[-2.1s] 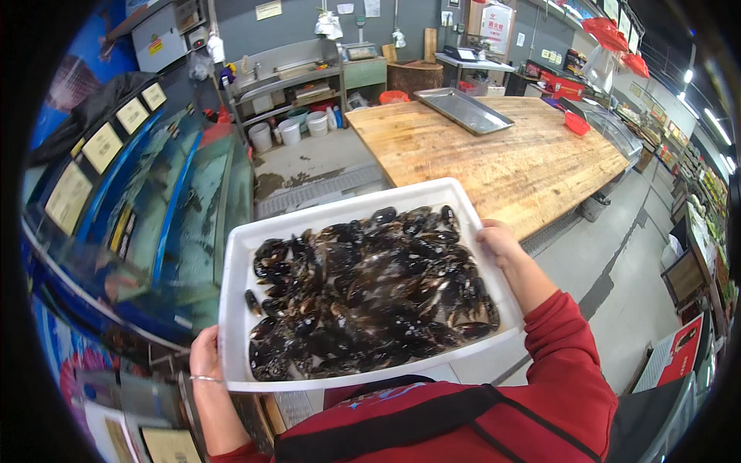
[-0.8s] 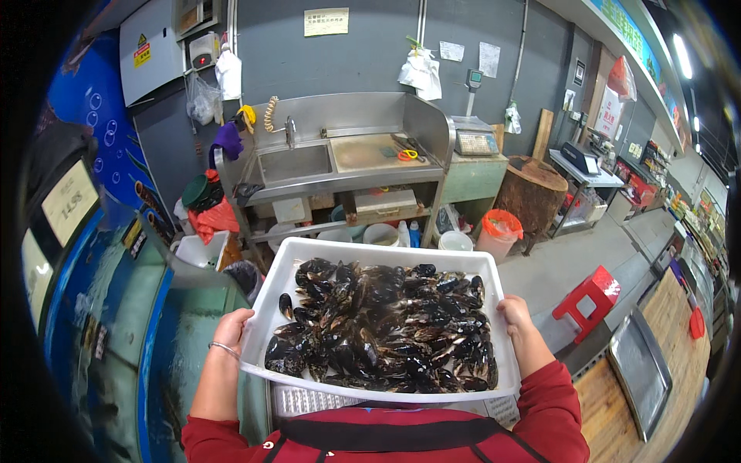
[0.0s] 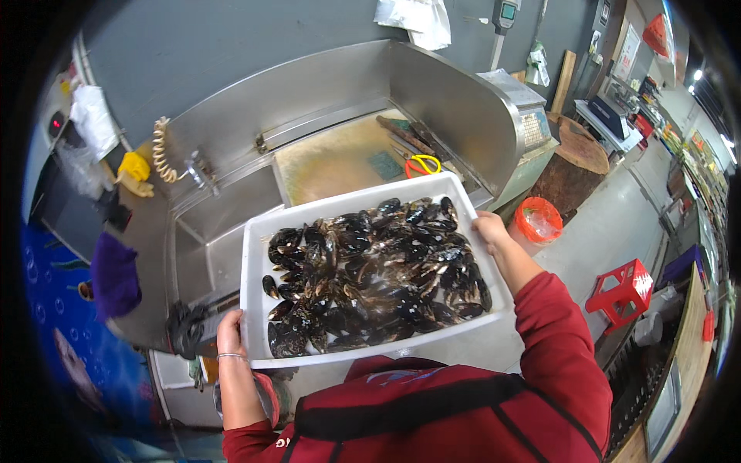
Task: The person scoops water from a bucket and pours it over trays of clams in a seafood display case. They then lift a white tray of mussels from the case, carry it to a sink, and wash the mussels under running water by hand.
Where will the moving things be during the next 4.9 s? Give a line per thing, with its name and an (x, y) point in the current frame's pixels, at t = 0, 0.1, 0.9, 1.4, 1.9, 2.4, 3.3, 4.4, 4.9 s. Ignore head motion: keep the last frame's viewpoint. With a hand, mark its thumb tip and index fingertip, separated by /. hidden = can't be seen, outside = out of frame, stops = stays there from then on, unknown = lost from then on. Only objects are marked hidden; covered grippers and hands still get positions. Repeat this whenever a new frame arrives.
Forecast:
white plastic tray of mussels: (373, 272) (369, 273) (379, 243) (444, 159) hidden hidden hidden hidden hidden
left hand: (238, 310)/(243, 315) (238, 309)/(243, 313) (257, 275)/(249, 268) (502, 247)/(510, 227) (626, 388)/(625, 379) (646, 360)/(641, 355) unknown
right hand: (471, 225)/(466, 215) (462, 226)/(457, 218) (518, 259)/(525, 240) (538, 406)/(550, 398) outside outside unknown

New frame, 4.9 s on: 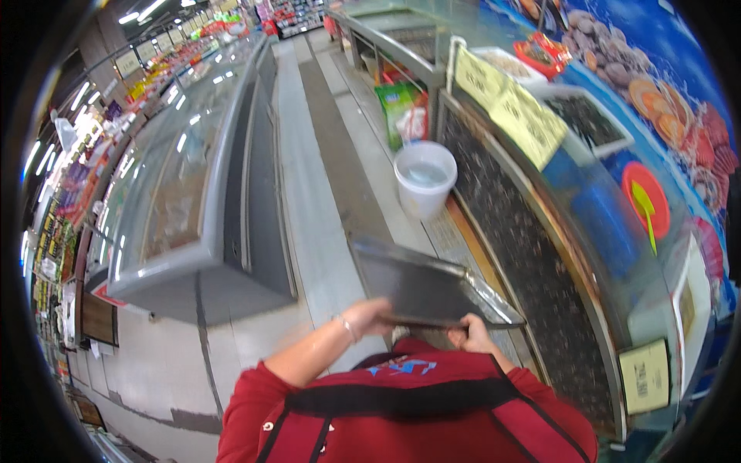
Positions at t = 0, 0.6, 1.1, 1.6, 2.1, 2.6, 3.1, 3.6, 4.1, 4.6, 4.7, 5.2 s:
empty stainless steel tray: (428, 287) (314, 113) (336, 78) (380, 94) (419, 117) hidden hidden hidden hidden hidden hidden hidden
left hand: (388, 303)/(391, 311) (321, 179)/(322, 177) (280, 170)/(277, 173) (269, 182)/(264, 187) (280, 173)/(279, 179) (303, 155)/(298, 163) (325, 159)/(319, 168) (363, 231)/(362, 241) (371, 104)/(352, 105) (334, 104)/(312, 98) (376, 153)/(349, 157) (525, 259)/(540, 282)
right hand: (461, 318)/(454, 319) (332, 180)/(328, 188) (354, 129)/(349, 131) (398, 141)/(397, 142) (444, 155)/(444, 158) (448, 155)/(459, 153) (431, 154)/(438, 151) (373, 120)/(373, 120) (361, 171)/(355, 177) (304, 220)/(305, 222) (313, 264)/(312, 268) (329, 272)/(325, 276)

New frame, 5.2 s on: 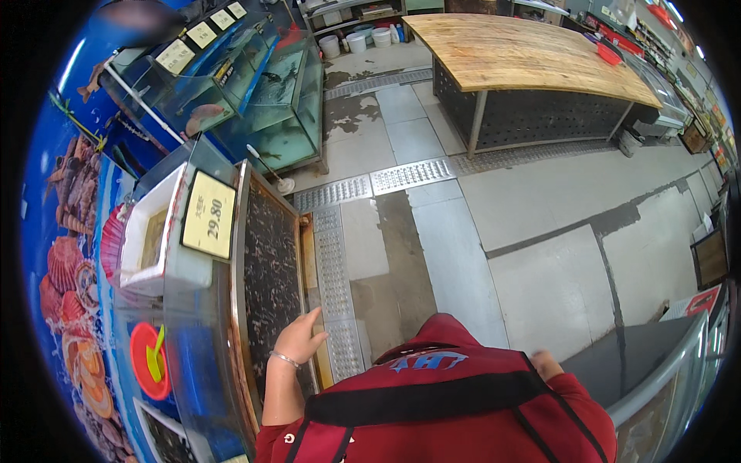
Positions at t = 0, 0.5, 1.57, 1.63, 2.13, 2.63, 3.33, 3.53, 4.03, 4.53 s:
left hand: (322, 333)/(313, 307) (319, 324)/(316, 323) (327, 205)/(326, 211) (317, 213)/(316, 219) (316, 123)/(314, 124) (335, 50)/(334, 51) (364, 22)/(359, 19) (359, 26)/(357, 23) (354, 24)/(355, 22) (354, 28)/(354, 29)
right hand: (523, 360)/(527, 356) (480, 242)/(482, 240) (469, 148)/(472, 150) (444, 128)/(448, 128) (446, 141)/(452, 145) (454, 98)/(457, 98) (421, 41)/(424, 43) (407, 17)/(408, 17) (394, 17)/(394, 16) (383, 9)/(385, 5)

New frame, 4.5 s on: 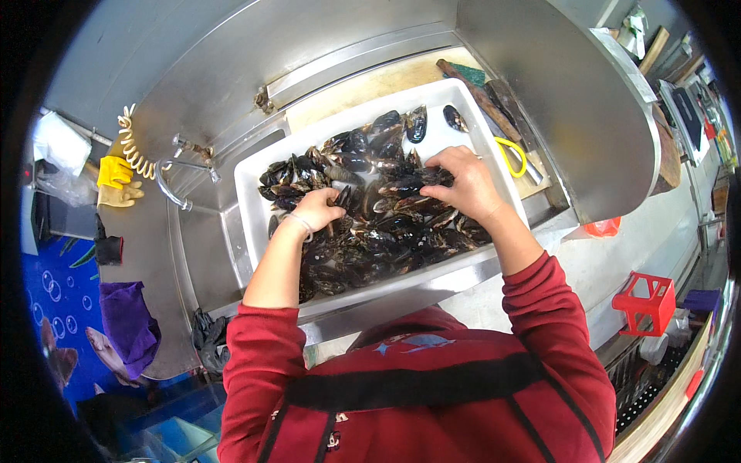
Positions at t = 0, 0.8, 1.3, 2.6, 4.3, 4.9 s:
handful of black mussels: (343, 199) (314, 247) (301, 262) (341, 349) hidden hidden
left hand: (341, 212)/(337, 195) (299, 226)/(310, 225) (280, 245)/(299, 244) (323, 356)/(317, 338) (374, 199)/(361, 184) (342, 254)/(327, 236)
right hand: (428, 191)/(433, 168) (474, 175)/(463, 157) (463, 137)/(442, 135) (365, 296)/(320, 281) (429, 260)/(424, 240) (368, 157)/(368, 148)

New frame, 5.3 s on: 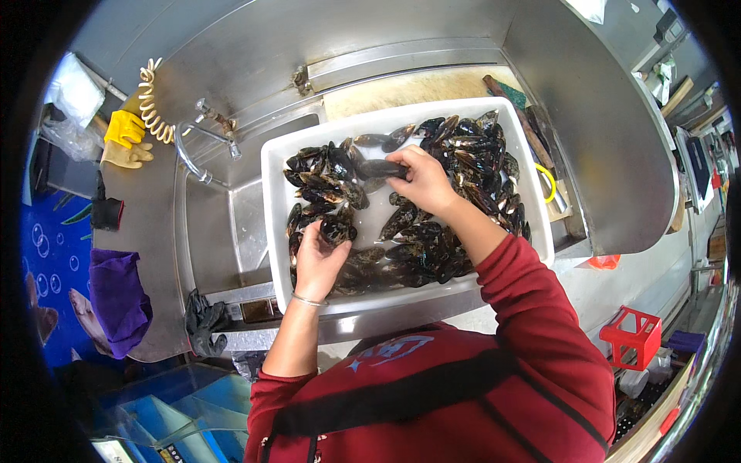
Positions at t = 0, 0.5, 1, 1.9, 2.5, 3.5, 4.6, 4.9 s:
handful of black mussels: (336, 230) (360, 238) (352, 249) (354, 233) (306, 257) (324, 271) (266, 261) (271, 258)
single black mussel: (382, 169) (375, 231) hidden hidden hidden hidden hidden hidden
single black mussel: hidden hidden hidden hidden hidden hidden (482, 197) (503, 207)
left hand: (347, 243)/(333, 222) (371, 242)/(361, 207) (363, 261)/(352, 239) (359, 245)/(355, 217) (319, 263)/(308, 244) (328, 275)/(321, 257) (268, 271)/(264, 251) (272, 267)/(269, 247)
right hand: (389, 181)/(390, 162) (383, 238)/(376, 216) (440, 162)/(437, 146) (439, 221)/(445, 192) (427, 194)/(426, 188) (447, 158)/(464, 144) (479, 200)/(481, 188) (500, 215)/(500, 196)

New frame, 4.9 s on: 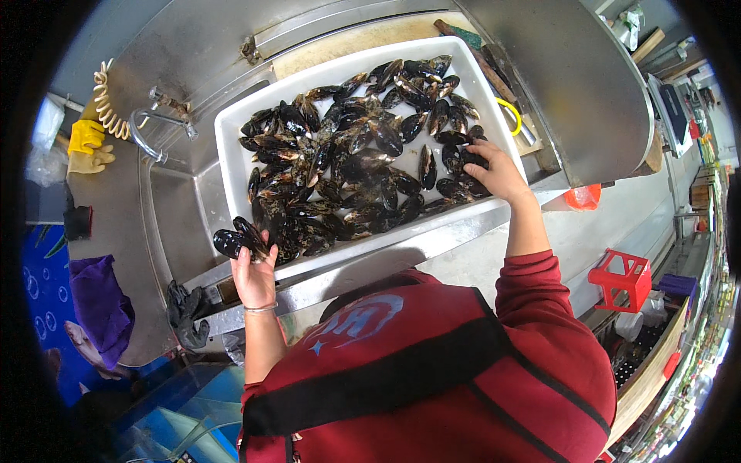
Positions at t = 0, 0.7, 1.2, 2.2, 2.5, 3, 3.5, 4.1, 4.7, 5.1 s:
handful of black mussels: (241, 241) (243, 237) (246, 236) (236, 236) (236, 235) (250, 239) (272, 227) (267, 233) (261, 371) hidden
single black mussel: (472, 160) (468, 164) (468, 140) hidden hidden hidden hidden hidden hidden hidden
single black mussel: hidden hidden hidden hidden hidden hidden (391, 169) (391, 142) (484, 148) hidden
left hand: (242, 250)/(237, 230) (244, 246)/(241, 227) (248, 243)/(244, 226) (239, 243)/(236, 226) (238, 244)/(235, 227) (256, 247)/(252, 231) (278, 235)/(273, 219) (275, 242)/(270, 225) (255, 369)/(257, 369) (253, 349)/(252, 349)
right hand: (470, 168)/(468, 149) (478, 177)/(465, 152) (473, 148)/(481, 135) (408, 190)/(409, 171) (430, 149)/(435, 143) (418, 172)/(415, 165) (398, 162)/(394, 162) (404, 136)/(396, 148) (478, 157)/(484, 140) (388, 226)/(381, 211)

